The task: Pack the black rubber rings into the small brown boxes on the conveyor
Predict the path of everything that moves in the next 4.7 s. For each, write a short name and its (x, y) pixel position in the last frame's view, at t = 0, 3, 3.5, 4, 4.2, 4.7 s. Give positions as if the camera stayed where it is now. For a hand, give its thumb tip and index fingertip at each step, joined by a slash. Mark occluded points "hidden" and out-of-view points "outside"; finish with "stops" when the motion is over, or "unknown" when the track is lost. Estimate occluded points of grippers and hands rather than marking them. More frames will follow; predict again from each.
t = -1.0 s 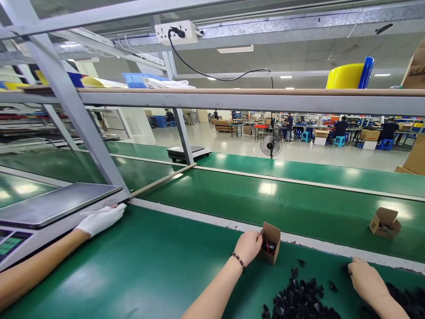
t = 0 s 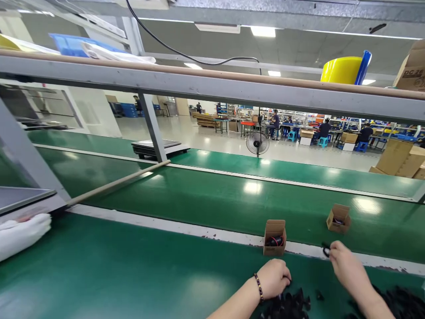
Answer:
left hand: (288, 281)/(292, 285) (254, 225)/(254, 223) (239, 200)/(242, 196) (290, 276)/(295, 274) (320, 304)/(322, 290) (307, 318)/(302, 311)

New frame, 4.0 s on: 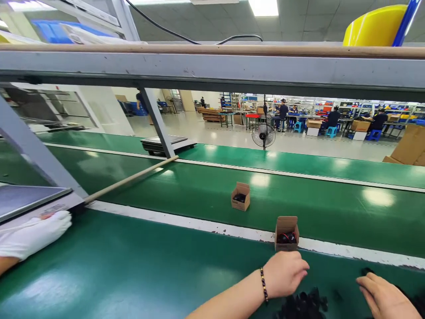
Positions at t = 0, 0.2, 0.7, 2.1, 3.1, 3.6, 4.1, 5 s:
small brown cardboard box: (287, 234) (287, 234) (287, 234) (282, 232) (272, 209) (215, 195) stops
black rubber ring: hidden hidden hidden hidden hidden hidden (343, 288) (351, 221)
black rubber piece: hidden hidden hidden hidden hidden hidden (311, 289) (299, 266)
left hand: (305, 275)/(310, 272) (338, 305)/(340, 289) (323, 316)/(318, 309) (275, 231)/(279, 230) (277, 238)/(280, 237) (309, 287)/(315, 291) (309, 290)/(309, 295) (294, 268)/(301, 266)

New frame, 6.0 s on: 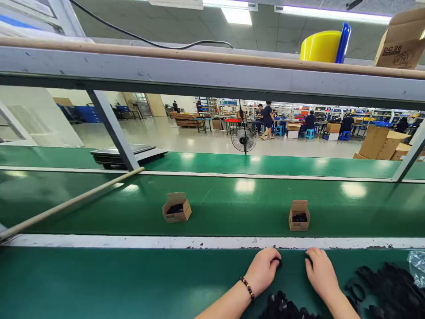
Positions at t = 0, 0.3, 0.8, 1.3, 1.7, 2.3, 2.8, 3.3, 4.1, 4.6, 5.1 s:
small brown cardboard box: hidden hidden hidden outside (262, 256) (268, 251) (268, 251) (268, 250) (262, 249) (260, 249) (269, 226)
black rubber piece: (278, 261) (290, 216) hidden hidden hidden hidden hidden hidden hidden hidden hidden
black rubber ring: hidden hidden hidden hidden hidden hidden (332, 269) (311, 259) (264, 252) hidden hidden
left hand: (276, 261)/(281, 263) (286, 219)/(291, 221) (252, 255)/(255, 260) outside (249, 244)/(248, 251) (270, 311)/(271, 316) (261, 298)/(261, 301) (256, 259)/(260, 259) (256, 268)/(260, 246) (258, 267)/(260, 246) (257, 259)/(258, 241)
right hand: (309, 259)/(304, 256) (300, 263)/(295, 262) (303, 262)/(296, 259) (295, 273)/(295, 282) (300, 270)/(299, 278) (349, 280)/(354, 280) (342, 269)/(340, 275) (315, 266)/(315, 270) (272, 255)/(267, 258) (275, 260)/(264, 256) (280, 234)/(272, 226)

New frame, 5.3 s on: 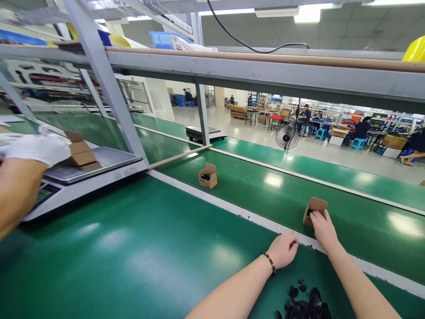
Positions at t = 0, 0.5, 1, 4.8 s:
small brown cardboard box: (315, 212) (303, 205) stops
left hand: (297, 248)/(300, 248) (304, 300)/(305, 287) (291, 281)/(296, 284) (305, 279)/(306, 272)
right hand: (317, 223)/(309, 215) (375, 274)/(372, 270) outside (338, 276)/(335, 274)

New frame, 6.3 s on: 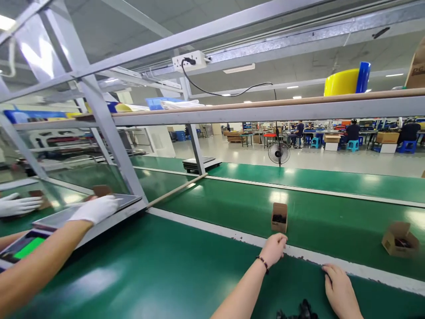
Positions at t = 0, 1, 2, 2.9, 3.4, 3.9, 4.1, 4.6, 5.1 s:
black rubber piece: hidden (301, 278) (297, 269) (299, 275) (295, 267) (277, 214) hidden hidden hidden
black rubber ring: hidden hidden (408, 312) (298, 219) (286, 218) hidden hidden hidden hidden
left hand: (285, 239)/(289, 241) (296, 273)/(299, 279) (291, 264)/(293, 270) (293, 272)/(295, 275) (288, 267)/(291, 269) (274, 211)/(277, 214) (270, 212)/(273, 212) (267, 237)/(268, 236) (253, 202)/(253, 203)
right hand: (326, 274)/(321, 270) (406, 294)/(418, 313) (411, 314)/outside (308, 227)/(301, 224) (300, 233)/(291, 220) (327, 271)/(323, 264) (326, 271)/(322, 264) (322, 272)/(319, 264) (320, 273)/(317, 265)

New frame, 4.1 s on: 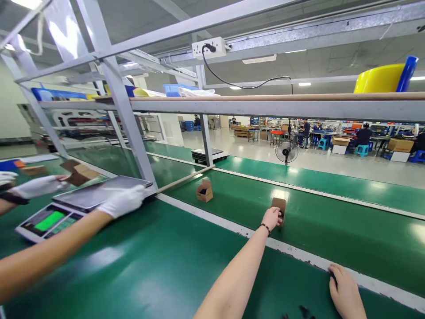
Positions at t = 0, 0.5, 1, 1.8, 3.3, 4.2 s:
black rubber piece: hidden hidden hidden (308, 305) (305, 289) (305, 283)
left hand: (277, 211)/(281, 211) (273, 235)/(274, 234) (261, 199)/(260, 200) outside (302, 293)/(307, 294) (301, 289)/(302, 290)

